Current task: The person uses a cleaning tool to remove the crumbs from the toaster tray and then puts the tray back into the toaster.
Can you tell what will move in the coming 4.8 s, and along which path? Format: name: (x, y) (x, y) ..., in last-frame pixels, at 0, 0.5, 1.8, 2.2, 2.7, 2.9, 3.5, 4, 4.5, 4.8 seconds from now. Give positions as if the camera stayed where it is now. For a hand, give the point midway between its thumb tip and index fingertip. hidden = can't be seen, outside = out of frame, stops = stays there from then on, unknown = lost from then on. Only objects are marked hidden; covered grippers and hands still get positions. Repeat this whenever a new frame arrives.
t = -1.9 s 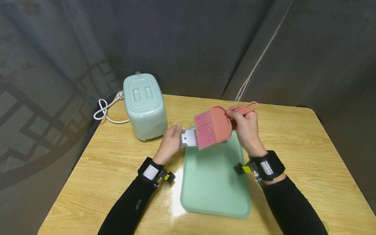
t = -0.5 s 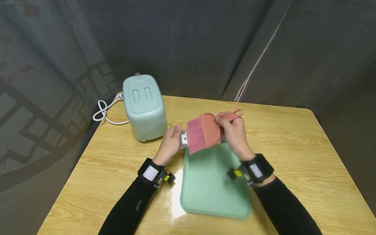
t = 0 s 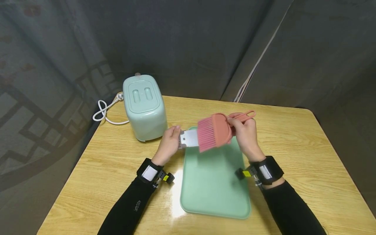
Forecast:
pink hand brush: (220, 129) (233, 129) (236, 124) (216, 127) (207, 129) (206, 130) (216, 129) (230, 128) (241, 127) (244, 127)
metal crumb tray: (193, 138) (200, 138) (200, 138) (188, 138) (183, 140) (183, 140) (188, 139) (198, 138) stops
right hand: (232, 117) (245, 117) (250, 111) (228, 115) (218, 117) (217, 118) (227, 117) (241, 116) (253, 115) (257, 116)

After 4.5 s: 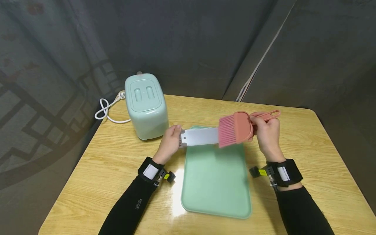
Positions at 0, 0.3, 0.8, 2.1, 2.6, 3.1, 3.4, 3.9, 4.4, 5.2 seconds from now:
pink hand brush: (243, 127) (246, 127) (238, 124) (209, 129) (220, 128) (234, 127) (242, 126) (248, 125) (219, 126) (209, 129)
metal crumb tray: (202, 136) (202, 136) (202, 137) (185, 139) (192, 137) (201, 137) (202, 137) (202, 136) (191, 137) (185, 138)
right hand: (255, 115) (259, 115) (251, 112) (219, 117) (230, 116) (246, 114) (253, 114) (260, 112) (231, 114) (218, 117)

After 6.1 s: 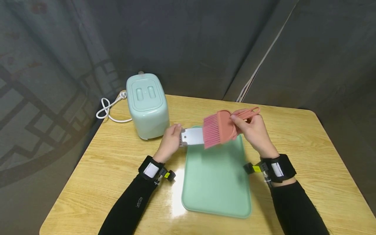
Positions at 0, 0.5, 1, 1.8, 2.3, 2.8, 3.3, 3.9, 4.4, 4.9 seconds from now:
pink hand brush: (226, 126) (233, 125) (236, 125) (236, 128) (238, 128) (225, 123) (211, 125) (210, 128) (223, 126) (231, 125)
metal crumb tray: (196, 136) (200, 135) (199, 134) (198, 133) (198, 133) (196, 135) (186, 137) (186, 137) (194, 136) (200, 135)
right hand: (235, 117) (242, 115) (244, 117) (246, 120) (250, 118) (235, 116) (219, 117) (219, 119) (232, 116) (240, 117)

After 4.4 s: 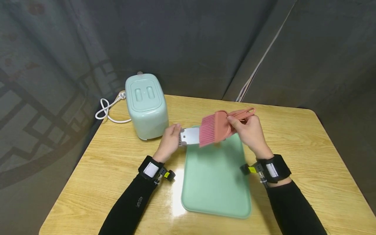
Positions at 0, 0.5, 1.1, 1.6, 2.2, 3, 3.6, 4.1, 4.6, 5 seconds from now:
pink hand brush: (222, 126) (230, 125) (232, 127) (233, 129) (234, 130) (212, 127) (211, 128) (221, 127) (232, 126) (239, 124)
right hand: (232, 116) (239, 117) (243, 119) (245, 120) (247, 120) (221, 116) (220, 119) (231, 117) (243, 116) (249, 114)

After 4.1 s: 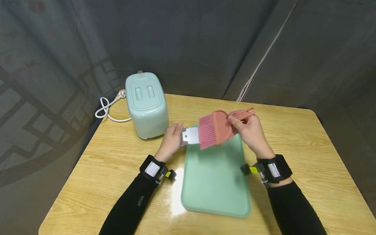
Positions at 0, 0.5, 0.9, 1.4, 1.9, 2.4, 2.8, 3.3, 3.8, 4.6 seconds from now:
pink hand brush: (222, 127) (232, 125) (240, 124) (237, 125) (236, 127) (237, 127) (238, 126) (231, 119) (212, 125) (217, 127)
right hand: (231, 117) (243, 116) (250, 114) (247, 116) (248, 119) (251, 120) (253, 116) (244, 109) (223, 114) (227, 117)

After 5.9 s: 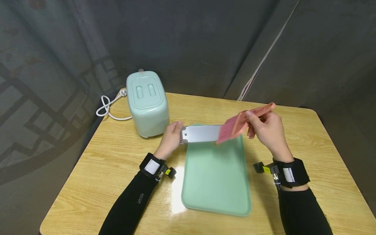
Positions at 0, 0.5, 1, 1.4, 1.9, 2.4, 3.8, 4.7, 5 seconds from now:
pink hand brush: (240, 123) (238, 126) (237, 128) (239, 128) (241, 125) (252, 118) (287, 145) (280, 154) (278, 154)
right hand: (251, 116) (249, 116) (252, 119) (253, 119) (257, 116) (266, 112) (300, 151) (289, 171) (286, 163)

